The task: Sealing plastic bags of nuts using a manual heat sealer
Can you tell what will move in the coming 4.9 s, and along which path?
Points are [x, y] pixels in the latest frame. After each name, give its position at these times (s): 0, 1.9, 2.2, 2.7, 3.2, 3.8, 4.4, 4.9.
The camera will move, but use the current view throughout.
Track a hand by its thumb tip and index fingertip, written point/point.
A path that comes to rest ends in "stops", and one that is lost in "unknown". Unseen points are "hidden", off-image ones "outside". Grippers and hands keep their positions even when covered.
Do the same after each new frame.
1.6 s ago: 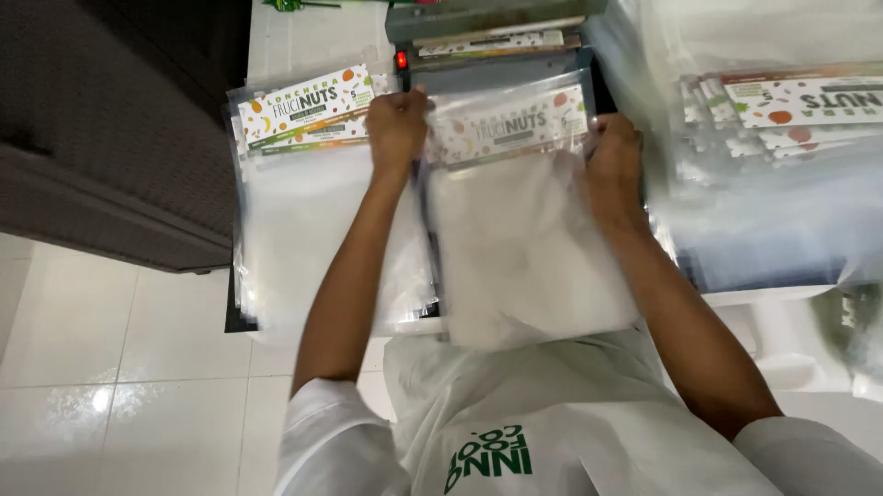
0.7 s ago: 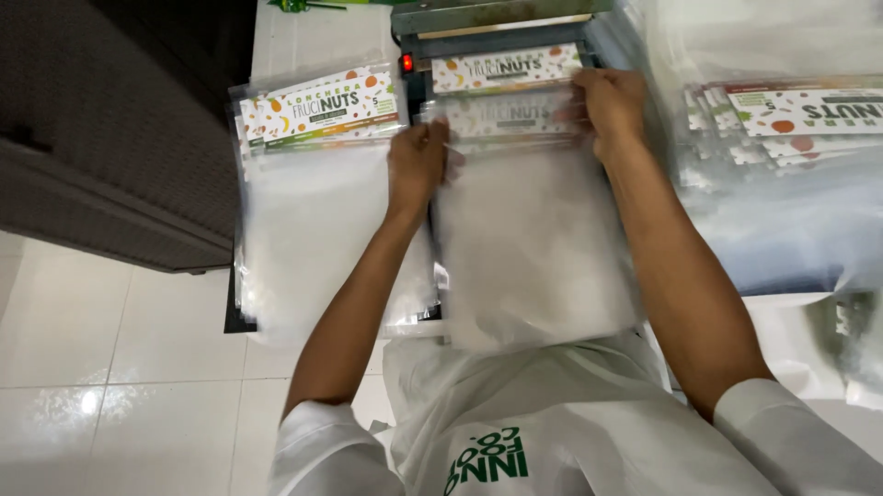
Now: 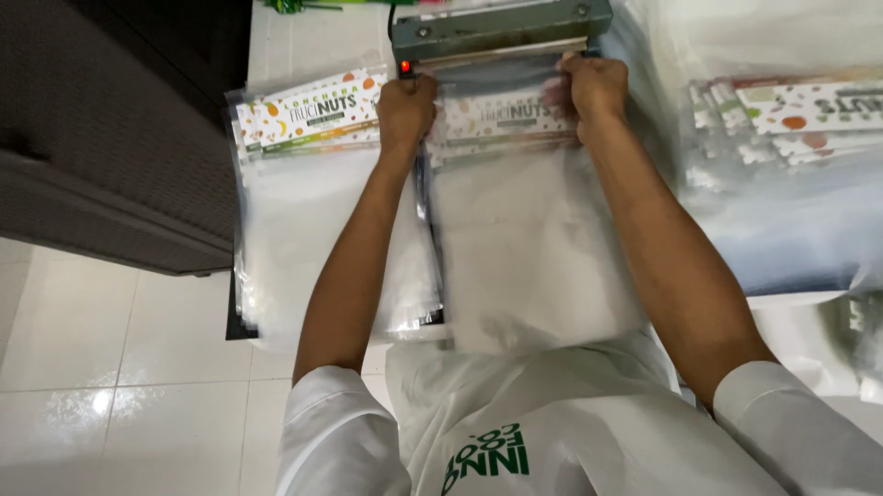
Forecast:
clear FruciNuts plastic bag: [513, 163] [337, 222] [337, 222] [337, 222] [337, 222] [337, 222] hidden hidden
clear FruciNuts plastic bag: hidden [533, 193] [527, 191] [521, 172] [516, 169] [519, 171] [372, 197] [343, 210]
clear FruciNuts plastic bag: hidden hidden hidden hidden hidden [532, 211] [540, 204] [530, 184]
left hand: [429, 80]/[425, 111] [331, 150]/[335, 156] [436, 129]/[450, 156] [424, 89]/[414, 123] [423, 73]/[437, 100] [423, 77]/[432, 101] [316, 167]/[302, 178] [431, 108]/[449, 149]
right hand: [565, 55]/[559, 70] [595, 114]/[593, 112] [579, 90]/[572, 98] [566, 70]/[562, 76] [597, 89]/[573, 64] [574, 140]/[602, 121] [598, 122]/[597, 115] [579, 77]/[578, 81]

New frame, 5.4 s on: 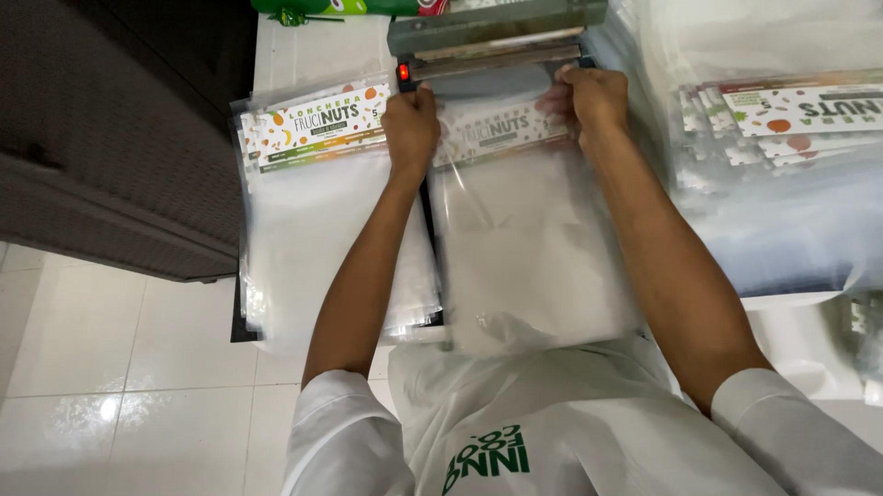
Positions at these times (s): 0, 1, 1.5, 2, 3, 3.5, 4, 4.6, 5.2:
clear FruciNuts plastic bag: [519, 168] [517, 170] [432, 188] [339, 205] [339, 205] [339, 205] [339, 205] hidden hidden
clear FruciNuts plastic bag: hidden [529, 213] [533, 201] [526, 198] [516, 171] [513, 176] [518, 185] [353, 210] [348, 212]
clear FruciNuts plastic bag: hidden hidden hidden hidden hidden [526, 221] [526, 221] [533, 200] [521, 177]
left hand: [423, 85]/[420, 124] [424, 83]/[438, 104] [364, 153]/[370, 143] [362, 149]/[361, 153] [422, 86]/[427, 117] [425, 84]/[432, 112] [424, 106]/[434, 121] [330, 166]/[301, 159] [432, 99]/[435, 135]
right hand: [563, 73]/[554, 81] [539, 158]/[582, 130] [581, 130]/[585, 126] [569, 101]/[566, 98] [587, 101]/[569, 81] [600, 145]/[588, 132] [552, 161]/[586, 140] [590, 107]/[597, 102] [572, 92]/[570, 103]

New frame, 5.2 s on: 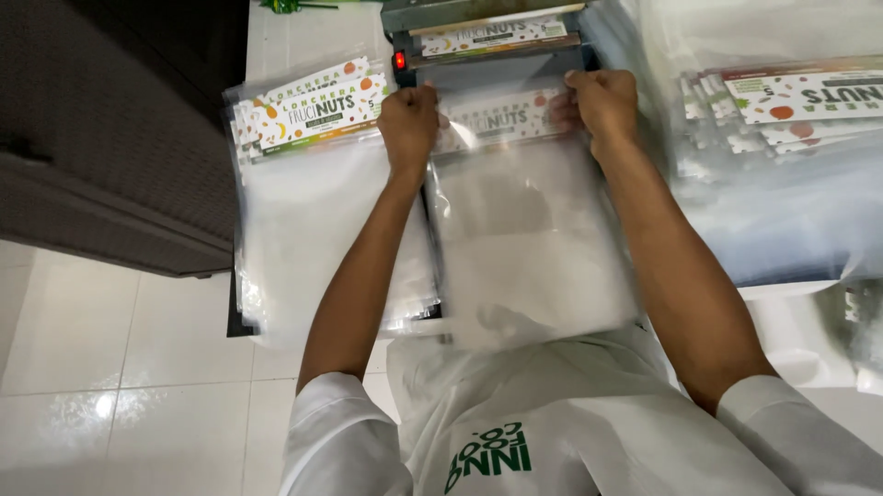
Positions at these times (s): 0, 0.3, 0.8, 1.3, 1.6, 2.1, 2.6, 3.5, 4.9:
clear FruciNuts plastic bag: [517, 165] [516, 160] [512, 160] [514, 163] [453, 181] [346, 202] [346, 202] [346, 202] hidden
clear FruciNuts plastic bag: hidden hidden [523, 208] [529, 201] [537, 198] [539, 189] [519, 179] [514, 159] [344, 189]
left hand: [427, 85]/[430, 122] [425, 74]/[423, 107] [427, 67]/[425, 94] [427, 74]/[432, 101] [382, 132]/[383, 139] [291, 164]/[242, 158] [437, 118]/[451, 144] [432, 68]/[425, 96] [315, 150]/[284, 151]
right hand: [570, 77]/[568, 89] [568, 66]/[565, 76] [528, 145]/[578, 118] [571, 138]/[587, 130] [576, 128]/[590, 108] [593, 103]/[599, 92] [567, 59]/[571, 80] [587, 94]/[568, 61] [580, 96]/[574, 93]

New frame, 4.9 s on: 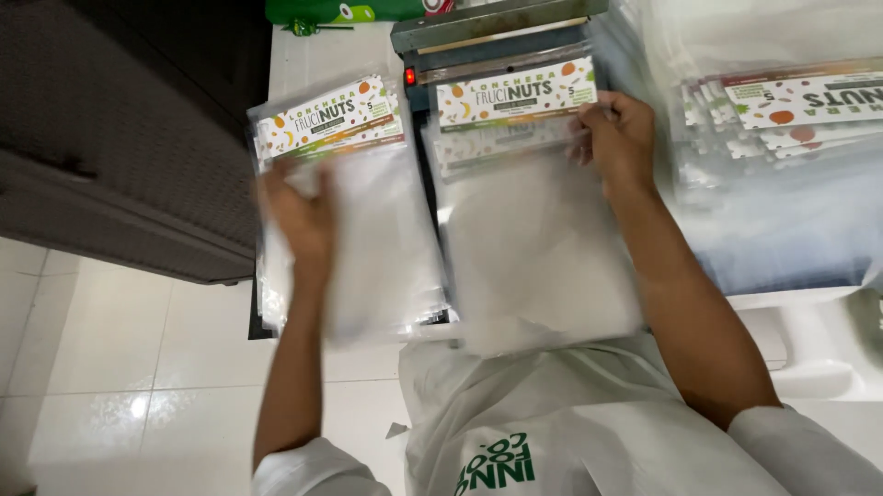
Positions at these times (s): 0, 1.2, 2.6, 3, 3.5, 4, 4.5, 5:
clear FruciNuts plastic bag: [535, 193] [529, 174] [366, 206] [348, 205] stops
clear FruciNuts plastic bag: hidden hidden [539, 204] [528, 179] [542, 176] [618, 178] [520, 174] [518, 168]
left hand: [329, 166]/[300, 168] [435, 87]/[436, 122] [339, 173]/[321, 174] [441, 112]/[452, 136] [471, 89]/[476, 102] [562, 73]/[560, 93] [435, 91]/[441, 106] [437, 91]/[443, 109]
right hand: [583, 108]/[577, 105] [558, 121]/[568, 94] [585, 99]/[590, 90] [575, 87]/[582, 104] [602, 92]/[596, 84] [621, 168]/[695, 159] [554, 143]/[575, 133] [560, 136]/[573, 131]

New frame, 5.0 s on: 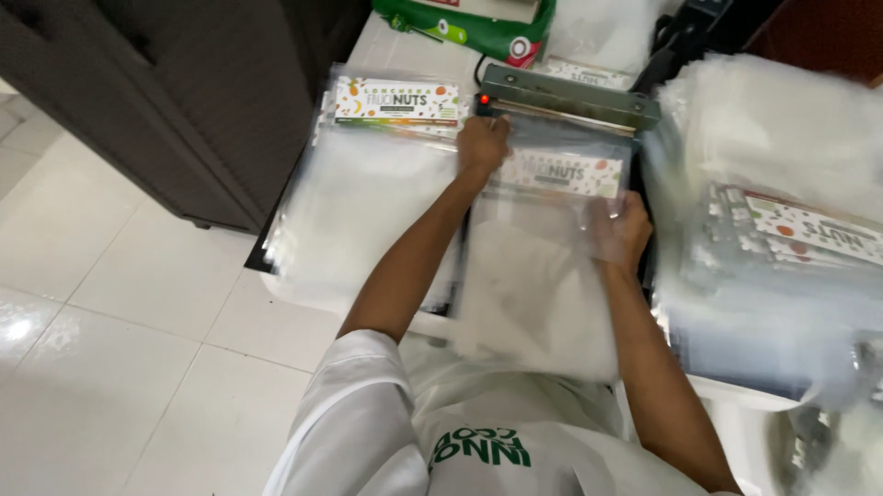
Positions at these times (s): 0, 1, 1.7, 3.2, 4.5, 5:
clear FruciNuts plastic bag: [552, 214] [388, 177] [388, 177] [388, 177] hidden hidden
clear FruciNuts plastic bag: [545, 259] [557, 227] [552, 207] [552, 209] [397, 172] [397, 172]
clear FruciNuts plastic bag: hidden hidden hidden [550, 248] [555, 206] [549, 198]
left hand: [510, 121]/[507, 139] [507, 144]/[502, 169] [504, 118]/[493, 144] [504, 107]/[493, 136] [498, 122]/[488, 149] [497, 102]/[487, 124]
right hand: [602, 199]/[611, 199] [619, 155]/[616, 161] [618, 150]/[609, 157] [619, 210]/[617, 207] [618, 157]/[618, 168] [618, 139]/[612, 144]

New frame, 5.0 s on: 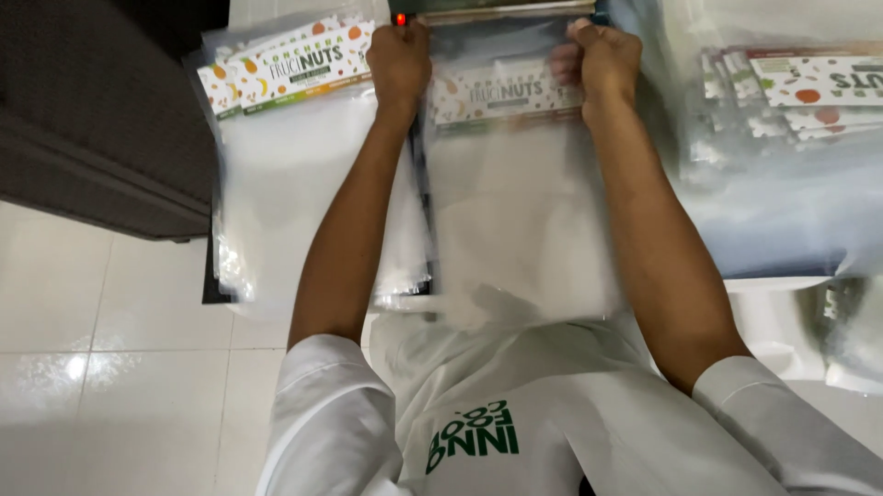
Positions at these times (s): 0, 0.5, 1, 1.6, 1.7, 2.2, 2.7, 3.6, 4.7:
clear FruciNuts plastic bag: [510, 127] [511, 126] [516, 124] [342, 166] [336, 162] [330, 182] stops
clear FruciNuts plastic bag: hidden [520, 184] [523, 179] [531, 168] [533, 165] [522, 142] [515, 117] [519, 122] [331, 154]
clear FruciNuts plastic bag: hidden hidden hidden hidden hidden hidden hidden [526, 182] [527, 145]
left hand: [417, 21]/[414, 54] [415, 21]/[418, 36] [420, 29]/[414, 58] [268, 134]/[249, 153] [262, 143]/[225, 156] [432, 61]/[426, 102] [426, 13]/[413, 51] [434, 22]/[424, 57] [438, 61]/[443, 96]
right hand: [577, 25]/[571, 35] [606, 73]/[608, 80] [555, 118]/[597, 100] [591, 80]/[595, 84] [594, 78]/[593, 71] [586, 40]/[582, 55] [577, 20]/[573, 25] [611, 106]/[604, 88] [589, 24]/[587, 37]

